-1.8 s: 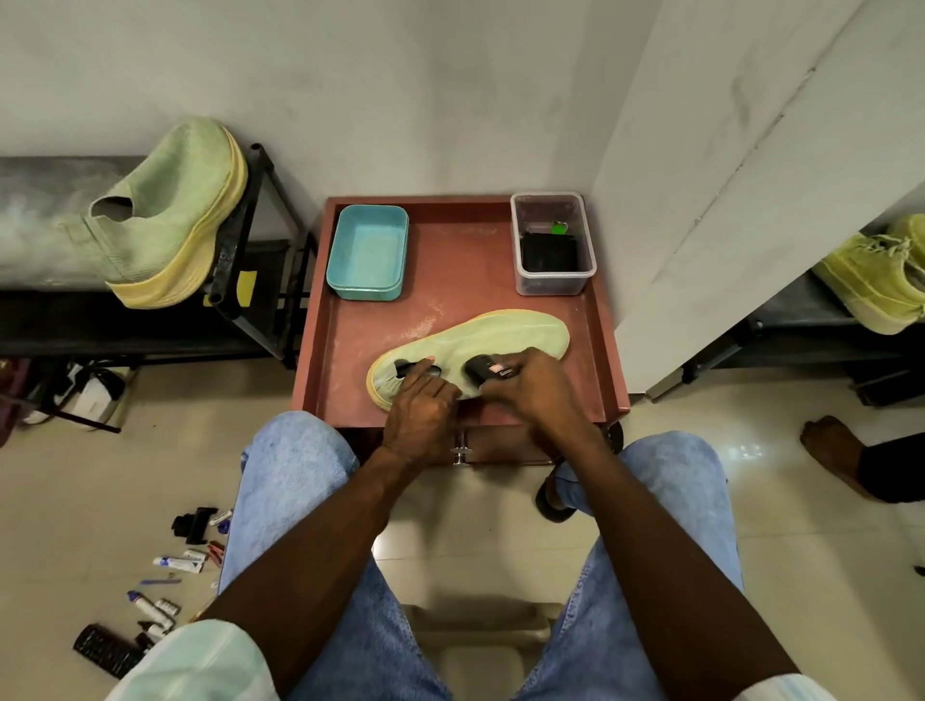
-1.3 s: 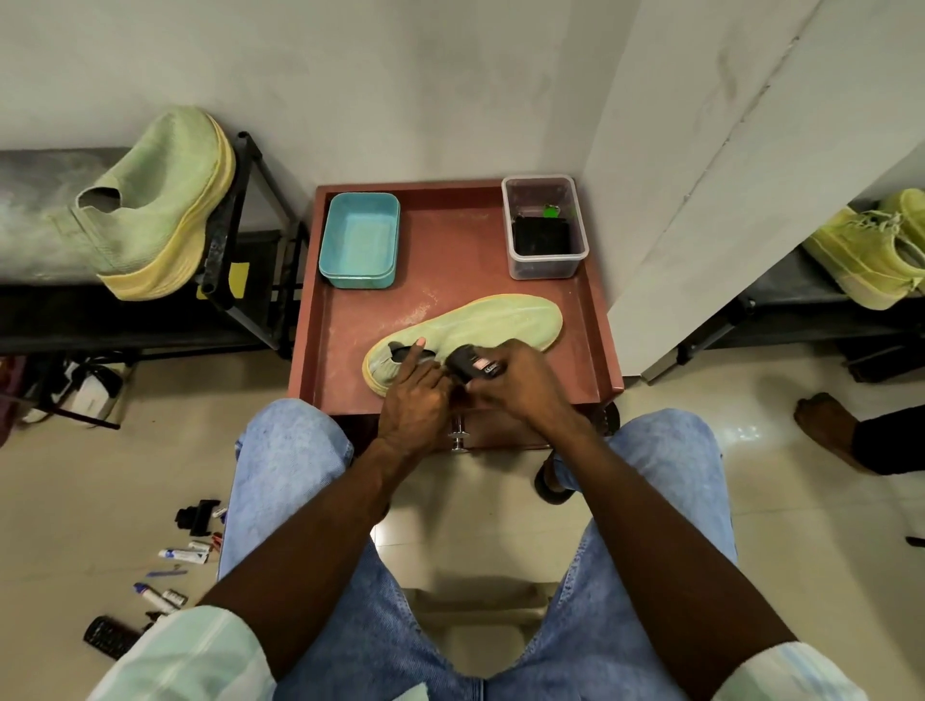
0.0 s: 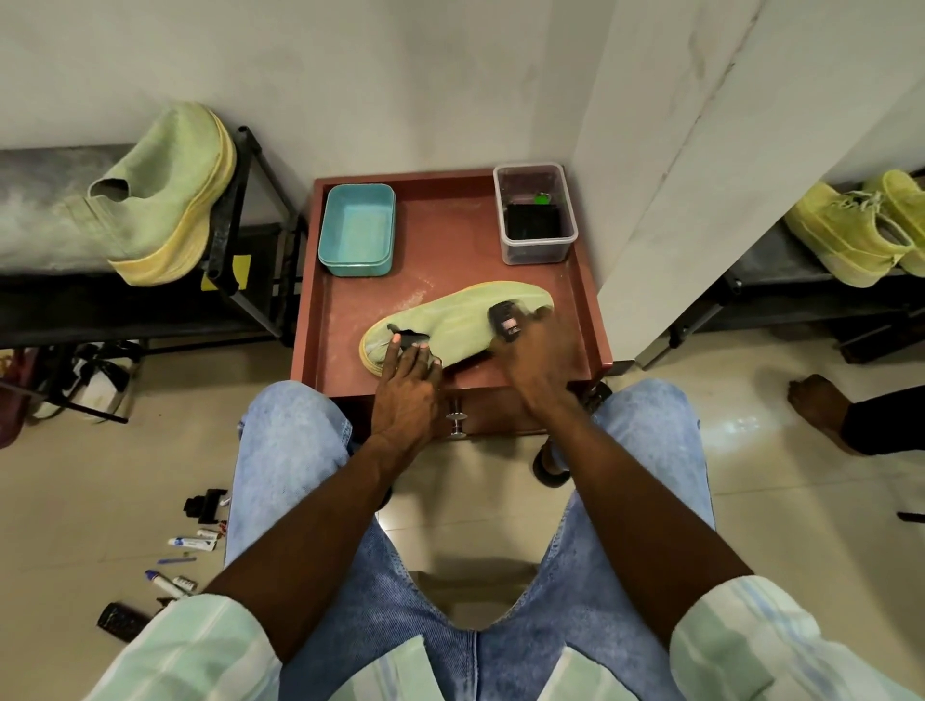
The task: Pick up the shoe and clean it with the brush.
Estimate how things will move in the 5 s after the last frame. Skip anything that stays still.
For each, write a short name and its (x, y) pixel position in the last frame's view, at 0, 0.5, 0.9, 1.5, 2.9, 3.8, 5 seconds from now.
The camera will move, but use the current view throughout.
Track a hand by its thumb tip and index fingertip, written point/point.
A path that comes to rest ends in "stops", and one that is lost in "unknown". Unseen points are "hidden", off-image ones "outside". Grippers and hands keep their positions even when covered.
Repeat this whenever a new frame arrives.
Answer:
black shoe brush with red label: (509, 322) (502, 327) (466, 335) (465, 321) (463, 322) (529, 278) (536, 286)
left hand: (442, 397)/(428, 374) (445, 374)/(440, 347) (451, 394)/(454, 373) (447, 393)/(453, 366) (440, 389)/(445, 369) (465, 371)/(468, 364) (462, 365)/(464, 358)
right hand: (479, 350)/(496, 324) (485, 347)/(500, 322) (465, 350)/(471, 327) (478, 334)/(475, 306) (476, 333)/(480, 310) (511, 303)/(523, 279) (515, 312)/(528, 290)

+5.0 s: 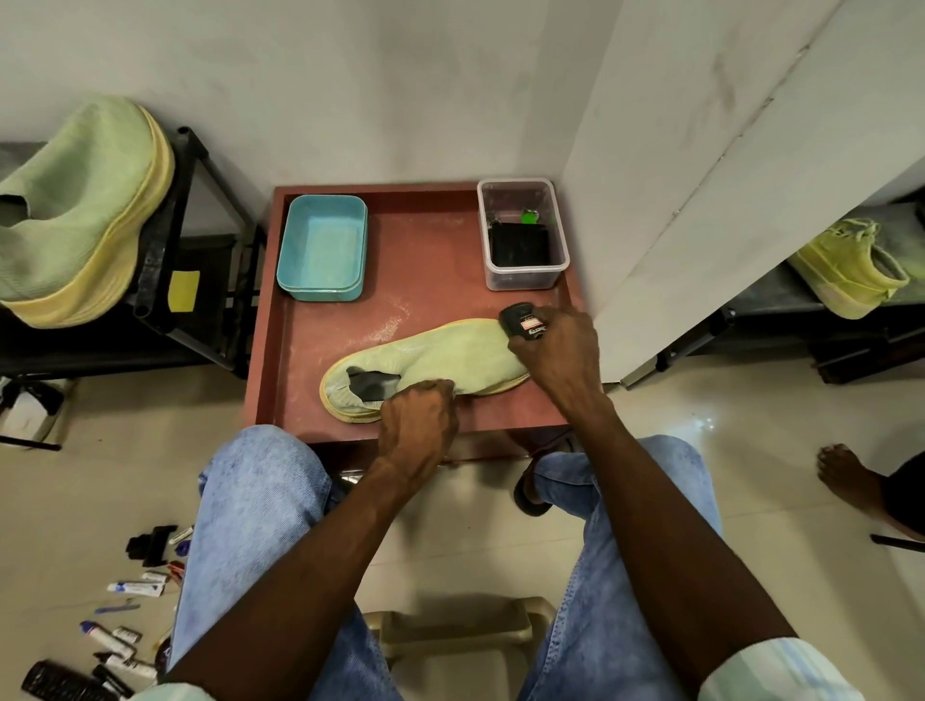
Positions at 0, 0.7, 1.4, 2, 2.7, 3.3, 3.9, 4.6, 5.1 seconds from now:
pale green slip-on shoe: (437, 361) (429, 364) (435, 362) (431, 364) (429, 359) (413, 361) (412, 369) (414, 332) (418, 333)
black shoe brush with red label: (526, 324) (499, 345) (519, 341) (479, 335) (497, 346) (465, 395) (470, 395) (458, 345) (437, 385)
left hand: (442, 412)/(445, 403) (449, 397)/(449, 386) (453, 398)/(450, 388) (453, 401)/(451, 392) (437, 391)/(435, 381) (394, 380)/(374, 344) (415, 409)/(415, 409) (398, 356)/(389, 366) (392, 353)/(388, 356)
right hand: (502, 353)/(516, 326) (491, 359)/(504, 332) (506, 353)/(523, 319) (480, 351)/(490, 307) (527, 336)/(503, 312) (479, 415)/(475, 384) (469, 418)/(484, 393) (444, 364)/(460, 325) (431, 404)/(437, 363)

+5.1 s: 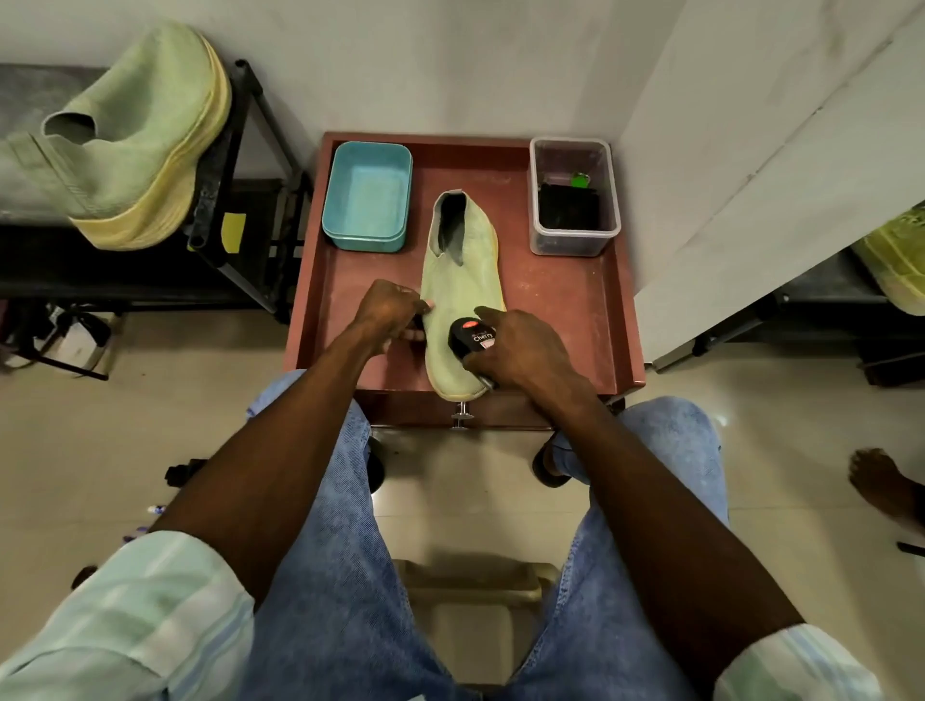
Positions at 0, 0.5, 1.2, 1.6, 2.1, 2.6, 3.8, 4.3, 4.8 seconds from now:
pale green slip-on shoe: (460, 289) (457, 297) (458, 296) (457, 299) (460, 298) (469, 302) stops
black shoe brush with red label: (476, 341) (461, 288) (471, 280) (479, 297) (486, 309) (471, 407) (471, 400) (478, 383) (484, 366)
left hand: (432, 307)/(427, 310) (426, 285)/(426, 291) (423, 289)/(430, 287) (419, 290)/(426, 286) (427, 287)/(430, 290) (424, 318)/(425, 317) stops
right hand: (469, 359)/(477, 320) (452, 310)/(459, 272) (465, 295)/(472, 262) (477, 312)/(478, 278) (483, 330)/(486, 292) (477, 435)/(466, 401) (477, 396)/(469, 376) (483, 399)/(482, 380) (479, 383)/(481, 343)

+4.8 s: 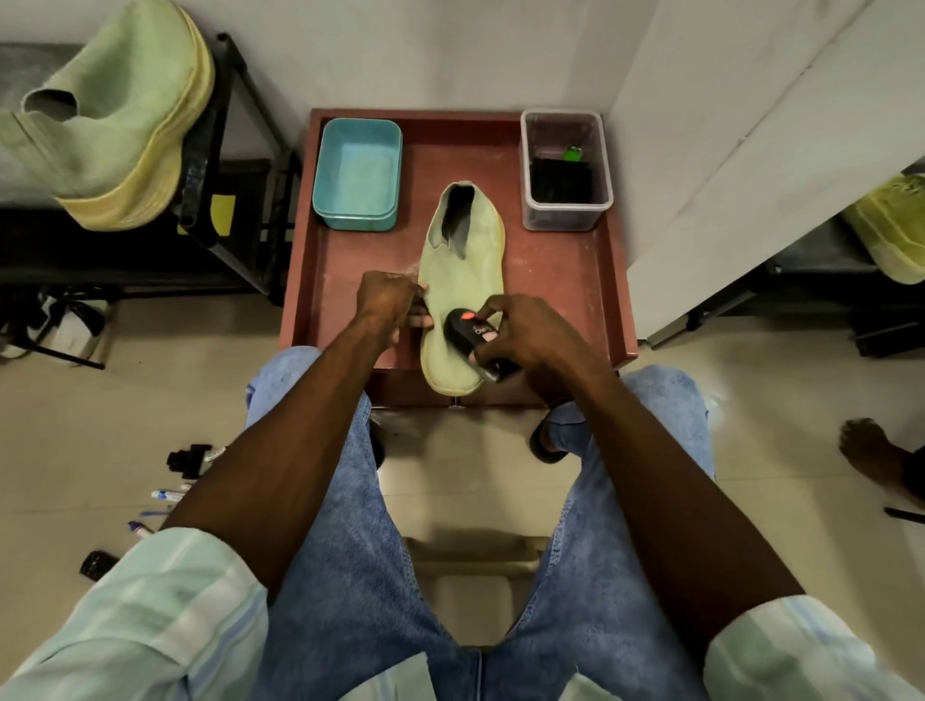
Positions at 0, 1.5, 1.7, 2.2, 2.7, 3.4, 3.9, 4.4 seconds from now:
black shoe brush with red label: (478, 341) (526, 281) (463, 321) (462, 334) (484, 294) (451, 316) (491, 289) (519, 280)
left hand: (419, 292)/(422, 293) (404, 282)/(407, 297) (418, 301)/(408, 308) (422, 318)/(408, 331) (428, 319)/(383, 277) (435, 359)/(392, 285) (430, 358)/(394, 283) (426, 357)/(399, 281)
right hand: (474, 357)/(476, 318) (493, 316)/(521, 277) (467, 339)/(484, 291) (458, 360)/(465, 312) (482, 310)/(507, 263) (448, 346)/(463, 294) (487, 314)/(519, 283) (504, 305)/(543, 258)

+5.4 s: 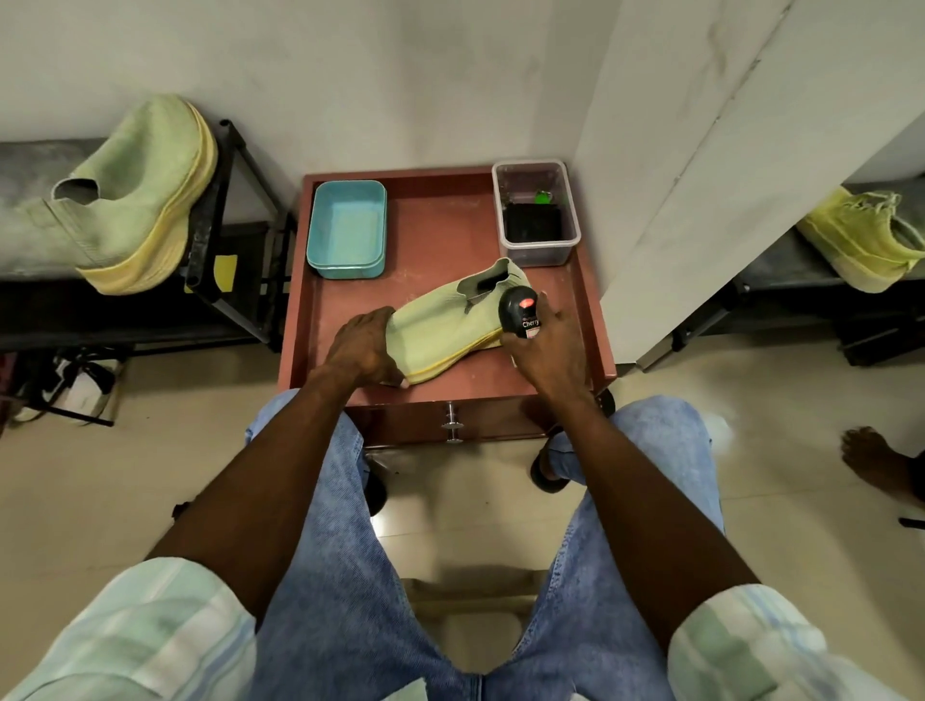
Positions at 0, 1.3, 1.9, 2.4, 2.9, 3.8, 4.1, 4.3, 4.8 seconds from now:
black shoe brush with red label: (522, 315) (460, 350) (513, 303) (482, 321) (451, 331) (360, 346) (342, 373) (402, 318) (418, 358)
left hand: (409, 386)/(385, 309) (408, 385)/(387, 311) (407, 383)/(374, 303) (379, 381)/(351, 320) (337, 344)/(344, 343) (325, 321)/(336, 340) (315, 314)/(337, 337) (329, 321)/(341, 344) (354, 317)/(331, 322)
right hand: (500, 333)/(538, 292) (457, 353)/(477, 330) (486, 330)/(515, 301) (468, 337)/(491, 309) (421, 358)/(447, 334) (353, 361)/(369, 335) (348, 376)/(353, 350) (380, 352)/(392, 316) (420, 375)/(416, 344)

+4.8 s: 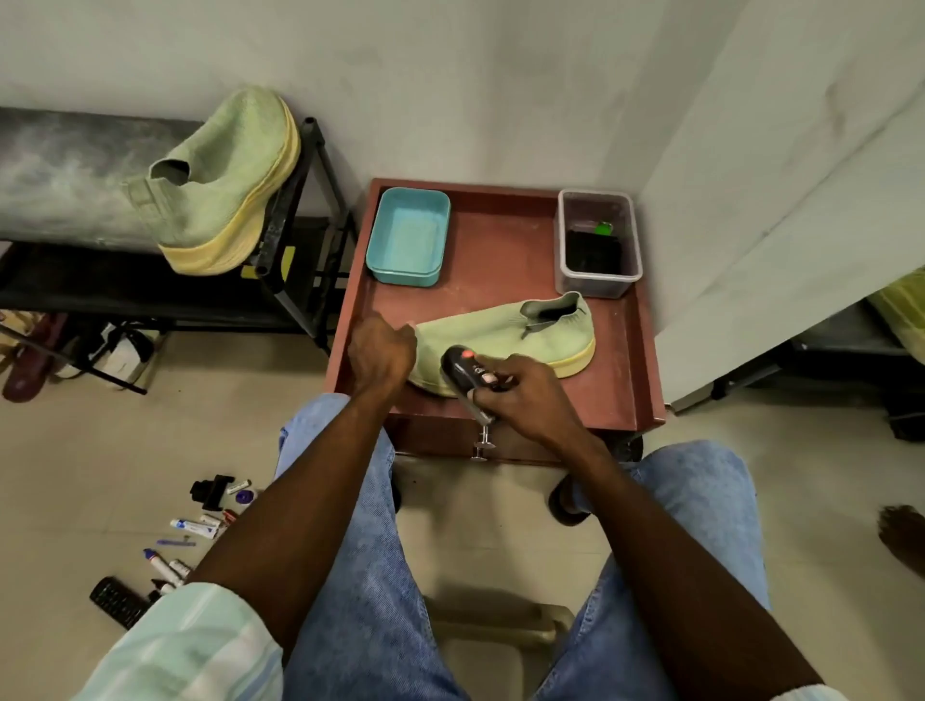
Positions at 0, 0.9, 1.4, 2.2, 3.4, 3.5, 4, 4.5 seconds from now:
pale green slip-on shoe: (500, 340) (488, 351) (480, 355) (477, 357) stops
black shoe brush with red label: (473, 376) (632, 309) (584, 321) (599, 323) (596, 314) (590, 328) (594, 326) (601, 327)
left hand: (410, 325)/(385, 326) (544, 328)/(541, 344) (543, 339)/(544, 346) (546, 341)/(549, 342) (540, 343)/(542, 348) (540, 345)/(545, 353) (540, 346)/(545, 353) (542, 357)/(544, 368)
right hand: (474, 394)/(472, 361) (624, 313)/(629, 297) (571, 344)/(591, 315) (581, 325)/(596, 319) (591, 323)/(593, 324) (591, 330)/(598, 331) (598, 329)/(599, 329) (589, 331)/(594, 329)

